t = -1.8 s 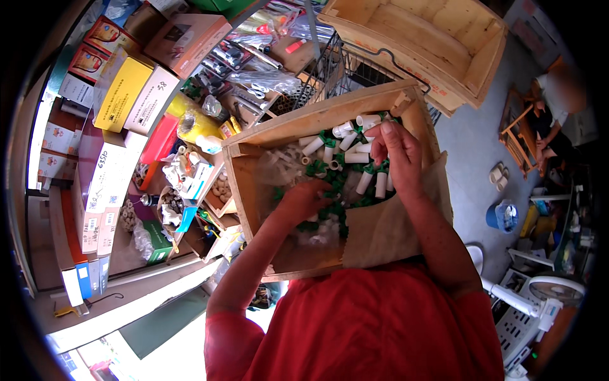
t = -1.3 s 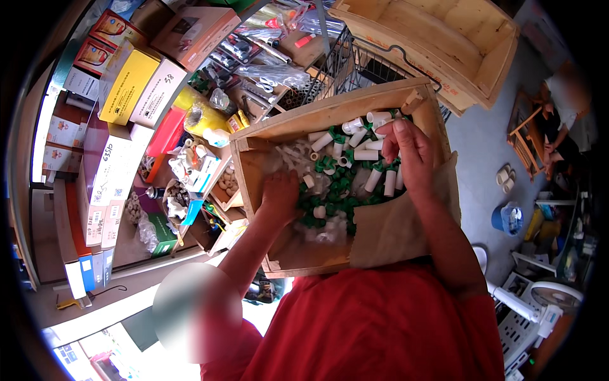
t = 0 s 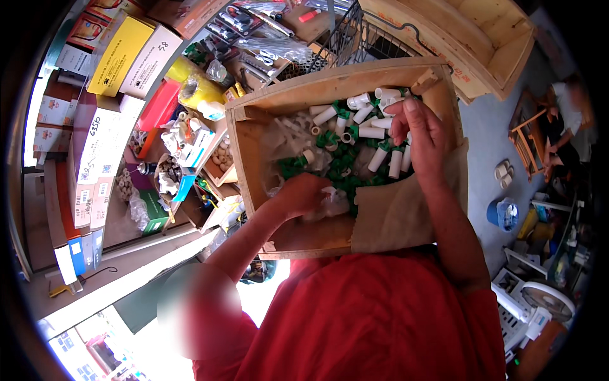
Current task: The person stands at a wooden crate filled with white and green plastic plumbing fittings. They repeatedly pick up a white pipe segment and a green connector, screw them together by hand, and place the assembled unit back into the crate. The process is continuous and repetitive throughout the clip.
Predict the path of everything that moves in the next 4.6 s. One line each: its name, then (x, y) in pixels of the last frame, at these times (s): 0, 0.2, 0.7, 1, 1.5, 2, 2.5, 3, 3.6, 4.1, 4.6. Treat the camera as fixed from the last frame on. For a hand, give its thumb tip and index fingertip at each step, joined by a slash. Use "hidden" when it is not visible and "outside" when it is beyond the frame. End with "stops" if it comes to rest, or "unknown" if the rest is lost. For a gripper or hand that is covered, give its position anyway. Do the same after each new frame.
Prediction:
clear plastic bag of white parts: (330, 202) (331, 204) (318, 197) (316, 195) (320, 204) (322, 216) (317, 212) stops
brown cloth sheet: (397, 215) (397, 215) (397, 215) (397, 215) (397, 215) (397, 215) (408, 220) (405, 222) (413, 223) stops
white pipe valve with green handle: hidden hidden hidden hidden hidden hidden (378, 203) (360, 185) (338, 163) (339, 159) (336, 151)
left hand: (325, 198)/(326, 194) (319, 205)/(323, 202) (300, 172)/(307, 170) (296, 166)/(303, 161) (311, 195)/(317, 195) (340, 219)/(339, 205) (379, 236)/(387, 230) (371, 216)/(375, 203) (342, 174)/(336, 162) (338, 165)/(339, 155) (336, 161)/(336, 151)
right hand: (410, 101)/(389, 112) (408, 101)/(387, 113) (374, 122)/(368, 132) (360, 140)/(363, 144) (365, 131)/(369, 139) (373, 124)/(366, 127) (370, 125)/(372, 131) (368, 127)/(372, 134) (362, 156)/(366, 153) (363, 173)/(362, 172) (353, 148)/(355, 140)

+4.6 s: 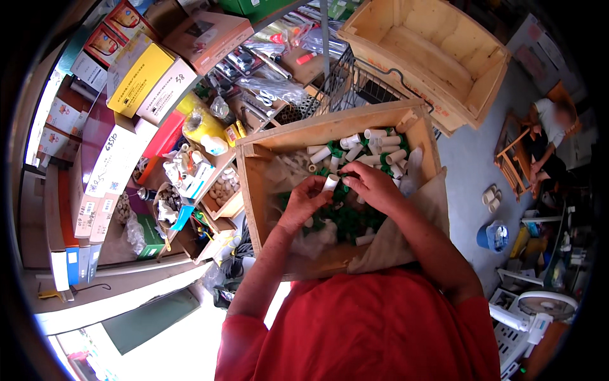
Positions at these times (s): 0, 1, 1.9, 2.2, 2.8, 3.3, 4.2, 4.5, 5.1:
white pipe valve with green handle: (330, 185) (331, 187) (334, 191) (333, 186) (331, 188) (334, 188) (301, 158) stops
left hand: (331, 194)/(330, 185) (331, 196)/(332, 184) (335, 201)/(335, 186) (331, 196)/(333, 181) (334, 198)/(334, 185) (336, 198)/(336, 183) (308, 167)/(300, 153) (339, 204)/(341, 192) (350, 207)/(350, 199)
right hand: (345, 182)/(347, 175) (350, 192)/(341, 175) (348, 193)/(345, 182) (343, 186)/(343, 181) (345, 190)/(344, 176) (345, 181)/(350, 183) (366, 153)/(357, 153) (371, 148)/(360, 150) (374, 147)/(363, 148)

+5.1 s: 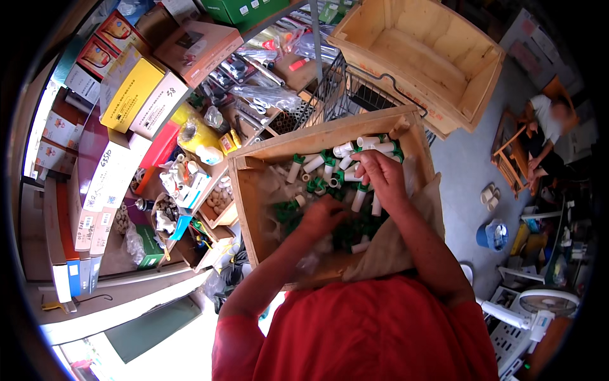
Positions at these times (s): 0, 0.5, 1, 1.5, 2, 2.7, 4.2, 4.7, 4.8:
green valve handle: hidden (341, 202) (348, 208) (356, 198) (365, 178) (366, 173) (368, 171) (375, 163) (375, 163)
left hand: (345, 215)/(345, 207) (335, 195)/(340, 198) (343, 203)/(347, 206) (342, 202)/(344, 198) (308, 187)/(309, 174) (324, 188)/(332, 174) (301, 178)/(304, 166) (344, 192)/(348, 170) (344, 192)/(348, 175)
right hand: (366, 157)/(356, 158) (551, 116)/(526, 99) (354, 216)/(359, 198) (358, 207)/(362, 192) (365, 189)/(370, 172) (366, 187)/(372, 169) (368, 183)/(373, 168) (374, 175)/(379, 161) (375, 174)/(380, 160)

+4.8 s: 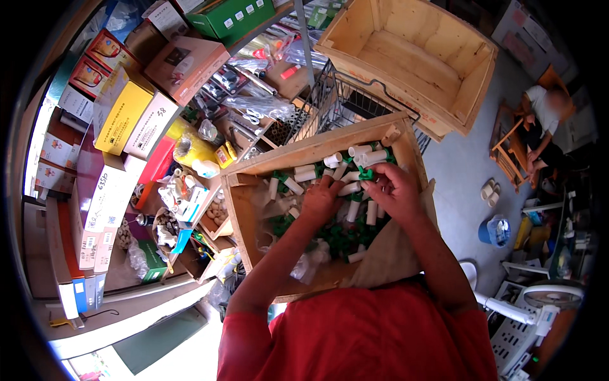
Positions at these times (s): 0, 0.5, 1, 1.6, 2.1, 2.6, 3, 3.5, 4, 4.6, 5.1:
green valve handle: (366, 174) (376, 165) (375, 166) (377, 166) (377, 164) (376, 163) stops
white pipe valve with green handle: (349, 189) (326, 188) (297, 191) (289, 192) stops
white pipe valve with green handle: hidden (356, 180) (356, 180) (356, 180) (356, 180) (356, 180) (345, 182) (336, 184) (294, 172) (281, 175) (281, 175)
left hand: (339, 202)/(342, 185) (322, 198)/(323, 185) (286, 195)/(291, 183) (338, 193)/(336, 183) (331, 195)/(328, 185) (300, 190)/(301, 176) (359, 197)/(357, 180) (336, 198)/(339, 182) (296, 197)/(297, 179) (359, 199)/(356, 191) (352, 200)/(345, 193)
right hand: (367, 186)/(371, 171) (373, 176)/(376, 163) (373, 177)/(375, 164) (375, 177)/(378, 162) (374, 175)/(377, 161) stops

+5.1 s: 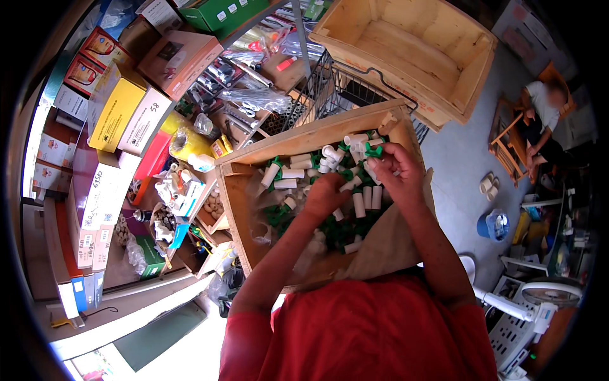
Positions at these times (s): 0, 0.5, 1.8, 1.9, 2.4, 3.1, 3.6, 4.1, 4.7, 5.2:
white pipe valve with green handle: (338, 213) (338, 213) hidden hidden hidden (337, 207) (337, 209) (327, 182) (321, 157) (321, 157)
white pipe valve with green handle: (359, 205) (359, 205) (359, 205) (355, 193) (348, 193) (311, 167) (311, 167) hidden hidden hidden
white pipe valve with green handle: (348, 186) (323, 179) (291, 174) stops
left hand: (348, 193)/(341, 186) (324, 187)/(324, 184) (350, 198)/(343, 187) (365, 200)/(350, 183) (346, 193)/(338, 179) (337, 212)/(334, 194) (335, 208)/(334, 195) (320, 182)/(315, 167) (352, 199)/(351, 187) (382, 198)/(371, 176)

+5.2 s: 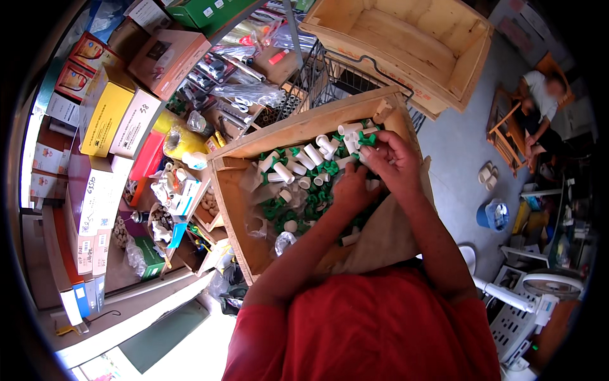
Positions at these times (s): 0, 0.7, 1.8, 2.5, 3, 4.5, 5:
green valve handle: (366, 140) (367, 139) (367, 136) (377, 131) (396, 123) (390, 123) (391, 122)
white pipe valve with green handle: hidden hidden hidden hidden hidden (344, 149) (313, 164)
left hand: (378, 190)/(367, 169) (335, 191)/(330, 181) (316, 191)/(324, 177) (367, 280)/(392, 261) (373, 154)/(373, 125) (352, 159)/(340, 133) (321, 174)/(314, 162)
right hand: (365, 152)/(368, 141) (364, 151)/(367, 138) (366, 147)/(368, 136) (375, 141)/(379, 129) (394, 132)/(395, 121) (388, 134)/(391, 121) (387, 133)/(390, 120)

